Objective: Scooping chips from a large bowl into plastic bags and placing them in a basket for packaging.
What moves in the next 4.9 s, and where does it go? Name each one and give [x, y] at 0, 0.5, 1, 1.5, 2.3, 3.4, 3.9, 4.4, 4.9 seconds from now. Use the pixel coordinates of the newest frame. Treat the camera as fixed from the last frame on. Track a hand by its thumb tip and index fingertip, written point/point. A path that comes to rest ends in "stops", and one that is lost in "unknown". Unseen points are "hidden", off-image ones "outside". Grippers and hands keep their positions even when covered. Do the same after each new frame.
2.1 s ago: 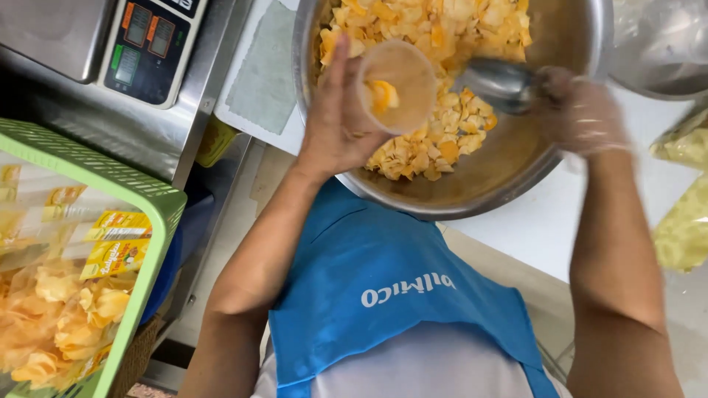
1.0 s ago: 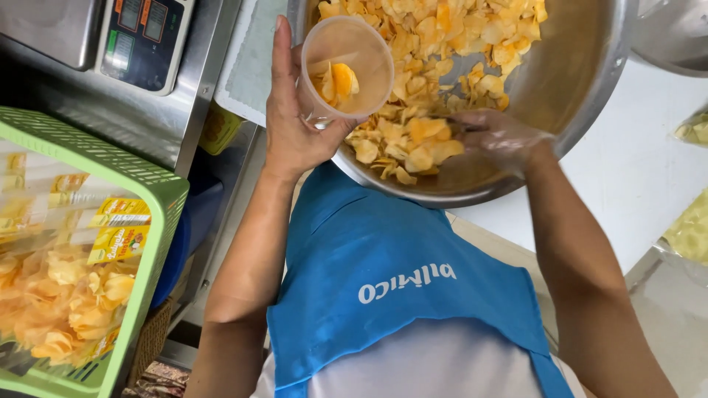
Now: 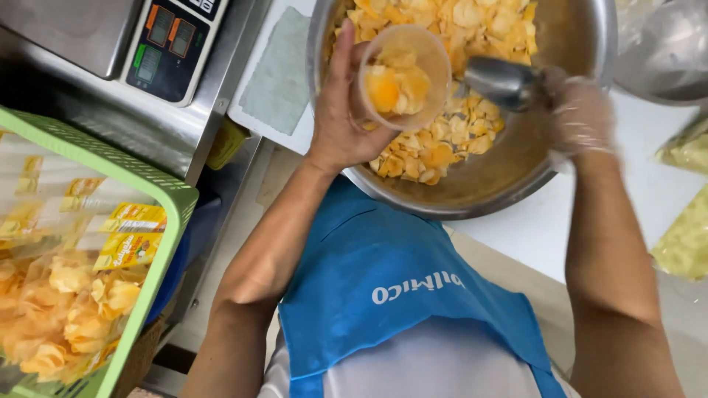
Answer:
metal scoop: [501, 83] [447, 142] [430, 149] [553, 92] outside outside outside outside outside
clear plastic cup funnel: [403, 80] [370, 77] [378, 79] [441, 91] [460, 84] [380, 48] [339, 51] [350, 34] [381, 32]
clear chip bag with yellow label: [376, 99] [346, 104] [355, 110] [412, 101] [422, 97] [342, 72] [308, 79] [305, 67] [302, 46]
left hand: [414, 117]/[342, 33] [385, 114]/[310, 35] [395, 123]/[311, 33] [444, 120]/[406, 34] [452, 120]/[416, 21] [379, 96]/[308, 3] [332, 102]/[268, 25] [330, 95]/[258, 20] [323, 81]/[255, 3]
right hand: [542, 96]/[536, 83] [472, 138]/[473, 137] [455, 158]/[448, 140] [623, 88]/[608, 44] [616, 50]/[624, 13] [432, 54]/[429, 41] [389, 58]/[367, 37] [405, 47]/[388, 28] [429, 49]/[414, 55]

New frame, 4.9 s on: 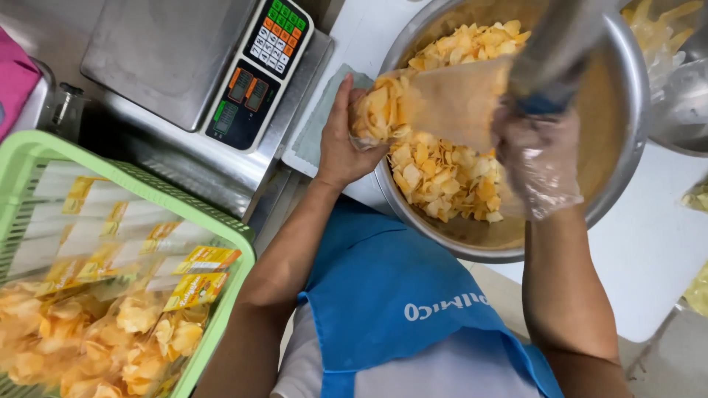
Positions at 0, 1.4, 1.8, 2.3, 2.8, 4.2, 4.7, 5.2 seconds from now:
metal scoop: [553, 57] [462, 76] [473, 73] [512, 82] [599, 161] [591, 155] [541, 145] [498, 197]
clear plastic cup funnel: [462, 103] [406, 87] [415, 86] [442, 92] [531, 150] [527, 142] [494, 134] [454, 178]
clear chip bag with yellow label: [383, 109] [392, 144] [389, 126] [348, 84] [122, 10] hidden hidden [22, 325]
left hand: [396, 137]/[347, 75] [406, 180]/[373, 99] [399, 155]/[357, 90] [366, 116]/[305, 47] [170, 21]/outside unknown
right hand: [507, 118]/[494, 124] [424, 112]/[429, 105] [426, 101]/[433, 98] [457, 142]/[457, 139] [533, 180]/[537, 182] [533, 176]/[534, 187] [516, 165]/[515, 174] unknown

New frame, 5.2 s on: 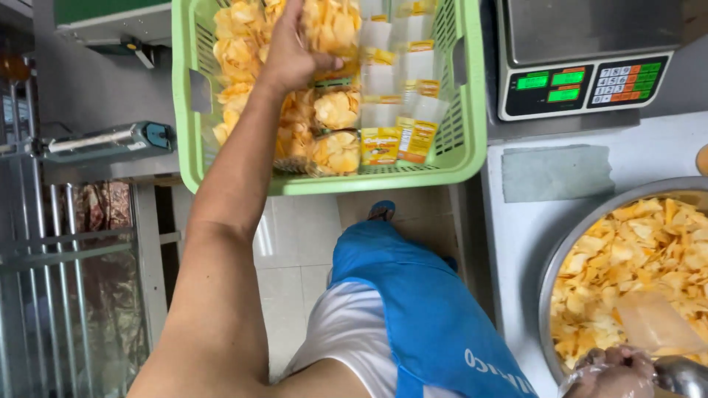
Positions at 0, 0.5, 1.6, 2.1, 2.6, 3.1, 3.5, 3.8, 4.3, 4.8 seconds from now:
metal scoop: [695, 351] [637, 342] [650, 387] [638, 361] outside outside outside outside outside outside
clear plastic cup funnel: [665, 301] [615, 290] [631, 331] [616, 309] [691, 264] [690, 304] outside outside outside outside
clear chip bag with yellow label: [330, 30] [315, 58] [322, 67] stops
clear chip bag with yellow label: hidden [316, 13] [316, 13] [315, 8] [506, 24] [617, 283] [704, 370] [677, 388] outside outside
left hand: [345, 59]/outside [310, 39]/[305, 20] [313, 43]/[308, 23] [302, 22]/[299, 26] [505, 72]/[480, 69] [648, 293]/[635, 275] [705, 377]/[702, 364] outside outside outside

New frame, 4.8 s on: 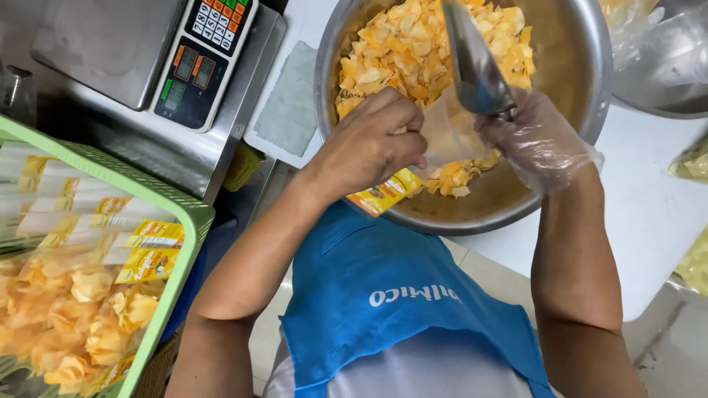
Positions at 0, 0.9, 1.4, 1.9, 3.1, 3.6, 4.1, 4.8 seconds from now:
metal scoop: [476, 64] [490, 120] [456, 146] [417, 171] [521, 72] [491, 166] [433, 148] [417, 160]
clear plastic cup funnel: [454, 127] [338, 97] [333, 100] [355, 107] [409, 105] [361, 95] [340, 99] [351, 98]
clear chip bag with yellow label: [398, 179] [334, 138] [333, 144] [347, 143] [382, 124] [343, 125] [324, 126] [333, 126]
left hand: [433, 156]/[413, 155] [357, 141]/[307, 53] [353, 142]/[293, 59] [370, 150]/[314, 69] [417, 144]/[365, 74] [378, 132]/[301, 66] [360, 135]/[278, 75] [369, 134]/[290, 70]
right hand: [486, 137]/[484, 134] [507, 128]/[517, 135] [474, 152]/[466, 138] [445, 180]/[428, 160] [576, 84]/[565, 60] [526, 167]/[524, 168] [447, 158]/[443, 141] [443, 152]/[438, 152]

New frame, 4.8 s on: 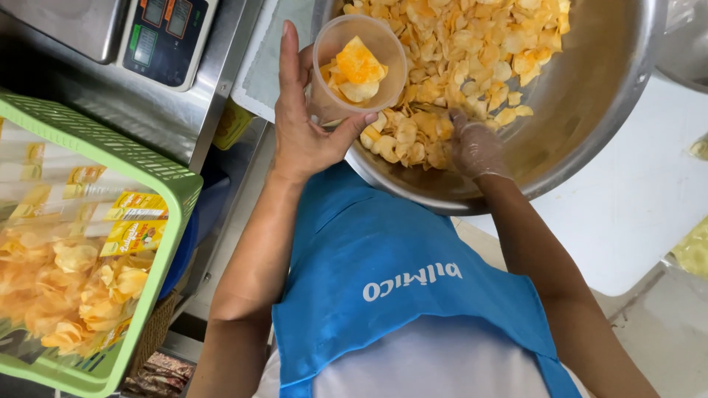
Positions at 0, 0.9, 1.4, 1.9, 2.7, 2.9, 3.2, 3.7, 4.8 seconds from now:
metal scoop: [426, 130] [529, 96] [525, 22] outside outside outside outside [354, 9] [434, 154]
clear plastic cup funnel: [357, 66] [400, 78] [438, 48] [482, 39] [388, 62] [351, 76] [349, 67] [340, 78] [337, 63]
clear chip bag with yellow label: [334, 102] [369, 94] [400, 75] [435, 70] [353, 95] [315, 98] [318, 92] stops
left hand: [376, 111]/[282, 27] [406, 125]/[349, 32] [448, 97]/outside [470, 96]/outside [394, 115]/[315, 23] [357, 119]/[260, 35] [350, 114]/[275, 51] [346, 111]/[274, 49] [343, 107]/[275, 50]
right hand: [456, 124]/[450, 123] [573, 120]/[551, 75] [608, 34]/outside outside [432, 53]/[435, 40] [378, 67]/[363, 30] [381, 73]/[362, 38] [366, 75]/[373, 55] [452, 153]/[447, 143]

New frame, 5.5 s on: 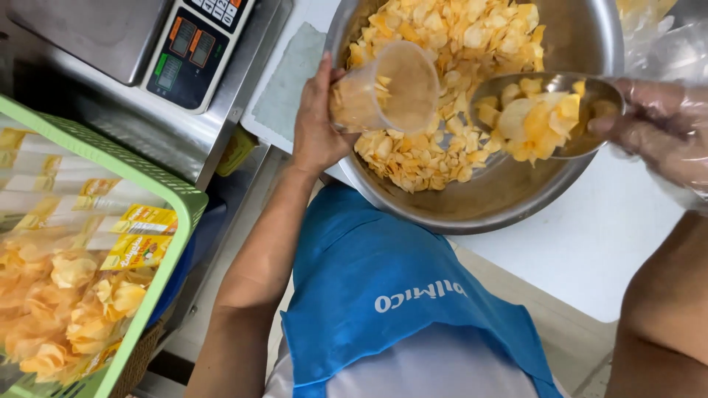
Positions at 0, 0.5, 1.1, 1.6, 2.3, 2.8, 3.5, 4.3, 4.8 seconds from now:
metal scoop: [544, 115] outside [394, 5] [526, 2] outside outside [522, 70] [532, 93] [650, 187]
clear plastic cup funnel: [393, 88] [401, 87] [364, 79] [450, 49] hidden hidden [460, 100] [472, 116] [581, 167]
clear chip bag with yellow label: [354, 103] [363, 106] [325, 108] [331, 80] [405, 58] [382, 20] outside outside outside
left hand: [371, 122]/[325, 60] [383, 129]/[337, 59] [349, 132]/[291, 65] [351, 122]/[279, 36] [403, 128]/outside [380, 93]/outside outside outside outside
right hand: [595, 124]/[583, 98] [542, 45]/outside [393, 70]/[391, 56] [471, 71]/[472, 79] [446, 96]/[455, 94] [409, 88]/[431, 68] [474, 118]/[476, 115] [474, 140]/[479, 134] [588, 194]/[592, 200]

